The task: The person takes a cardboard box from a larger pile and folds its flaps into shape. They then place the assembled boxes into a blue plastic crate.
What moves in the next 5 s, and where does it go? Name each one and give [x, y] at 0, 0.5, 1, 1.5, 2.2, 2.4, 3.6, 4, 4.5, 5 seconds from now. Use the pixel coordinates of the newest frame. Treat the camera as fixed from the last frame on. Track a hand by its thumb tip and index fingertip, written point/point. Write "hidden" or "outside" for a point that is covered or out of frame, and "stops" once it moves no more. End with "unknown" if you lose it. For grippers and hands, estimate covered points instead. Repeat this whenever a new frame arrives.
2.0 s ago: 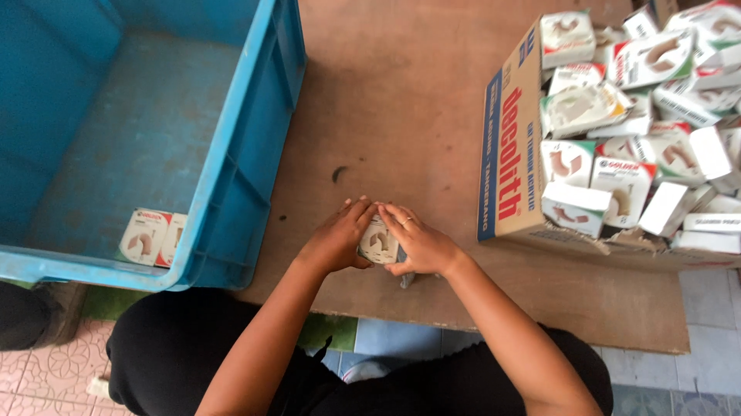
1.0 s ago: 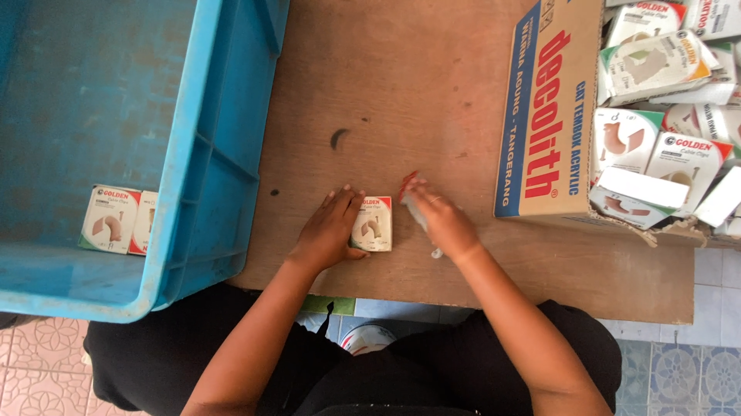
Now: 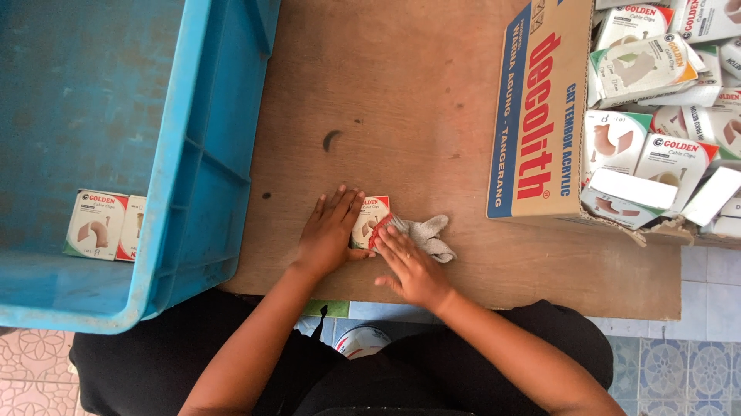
right hand: [374, 283]/[374, 241] [365, 267]/[373, 221] [359, 248]/[373, 201] [364, 249]/[374, 205] [352, 245]/[364, 201] [348, 271]/[357, 222] [367, 284]/[362, 234] [369, 270]/[370, 228] [359, 264]/[368, 220] [355, 279]/[362, 232]

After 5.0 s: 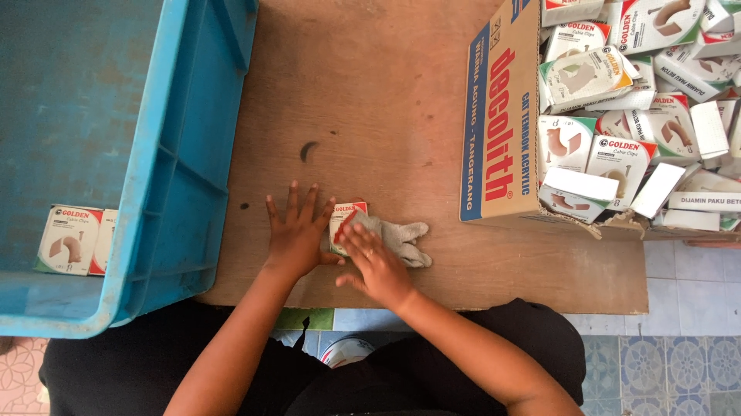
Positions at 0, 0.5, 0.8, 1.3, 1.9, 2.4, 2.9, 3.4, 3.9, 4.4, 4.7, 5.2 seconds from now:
small white Golden cable clip box: [347, 229] [345, 235] [345, 234] [347, 230] [347, 228] [345, 232] [345, 232] [351, 229] [350, 231] [351, 220] [356, 212] [341, 224]
gray work glove with red cuff: [388, 237] [388, 231] [389, 231] [389, 233] [386, 240] [389, 228] [392, 231] [395, 219] stops
left hand: [340, 263]/[332, 202] [336, 259]/[329, 200] [338, 259]/[337, 197] [340, 262]/[338, 203] [342, 264]/[339, 203] [340, 263]/[339, 202] [341, 261]/[339, 202] [342, 264]/[339, 201] [340, 264]/[338, 202] [341, 251]/[343, 197] [347, 231]/[349, 199] [343, 259]/[340, 252]
right hand: [334, 285]/[339, 238] [327, 258]/[336, 212] [331, 256]/[342, 211] [338, 267]/[348, 219] [346, 283]/[345, 241] [338, 246]/[344, 207] [336, 262]/[347, 216] [362, 224]/[361, 197] [361, 272]/[352, 201] [360, 247]/[354, 197] [356, 224]/[357, 197] [359, 256]/[353, 248]

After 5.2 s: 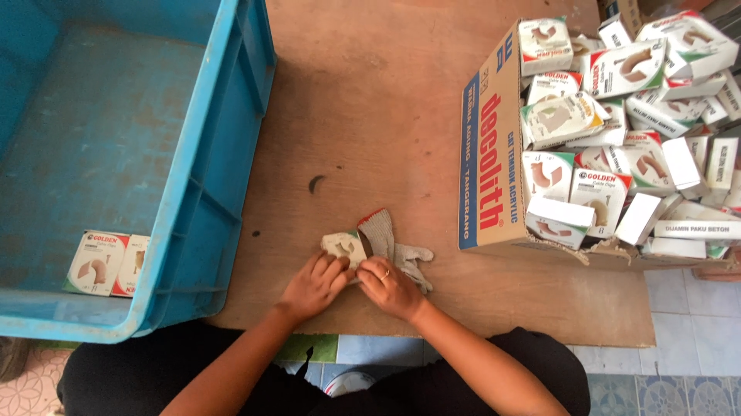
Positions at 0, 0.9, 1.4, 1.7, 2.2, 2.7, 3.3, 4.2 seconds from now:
small white Golden cable clip box: [345, 251] [346, 268] [343, 262] stops
gray work glove with red cuff: [391, 246] [390, 255] [389, 264] [388, 259] [388, 268] [389, 260] [385, 267] [383, 260]
left hand: [346, 284]/[344, 279] [350, 289]/[339, 253] [343, 289]/[339, 254] [343, 290]/[336, 252] [353, 287]/[336, 254] [336, 285]/[335, 245] [331, 289]/[329, 238] [331, 287]/[326, 225]
right hand: [361, 281]/[356, 273] [360, 266]/[339, 244] [337, 306]/[339, 270] [332, 283]/[338, 246] [339, 305]/[340, 270] [340, 284]/[344, 247] [320, 308]/[333, 260] [322, 301]/[326, 259]

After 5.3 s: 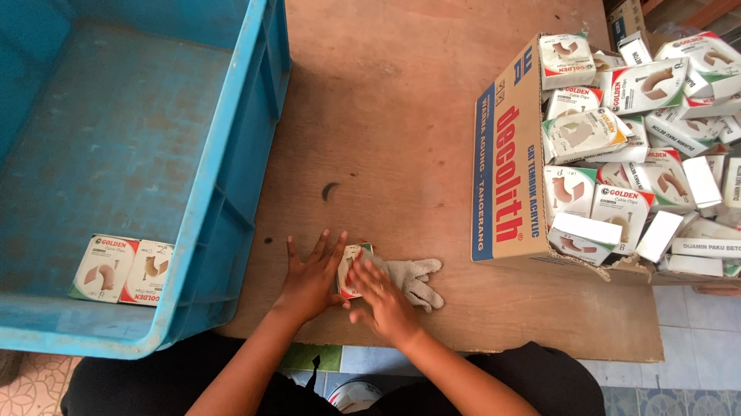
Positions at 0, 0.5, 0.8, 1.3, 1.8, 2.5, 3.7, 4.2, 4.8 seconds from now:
right hand: [349, 320]/[349, 274] [341, 281]/[349, 242] [344, 295]/[351, 256] [323, 290]/[334, 246] [349, 312]/[355, 262] [340, 314]/[350, 266] [344, 299]/[353, 252] [348, 302]/[356, 253] [361, 302]/[363, 261]

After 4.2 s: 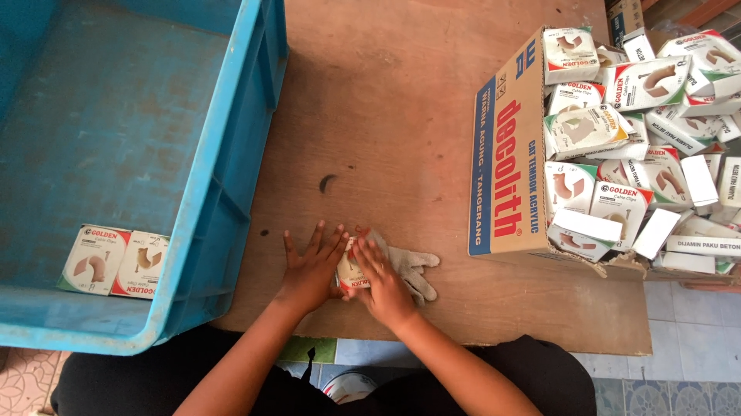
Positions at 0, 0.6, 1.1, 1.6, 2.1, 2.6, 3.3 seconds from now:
gray work glove with red cuff: [398, 263] [399, 265] [397, 264] [395, 256] [395, 268] [395, 254] [393, 242]
right hand: [345, 296]/[353, 247] [359, 297]/[360, 255] [335, 304]/[342, 255] [344, 285]/[345, 241] [355, 329]/[349, 281] [363, 274]/[358, 234] [355, 307]/[346, 236]

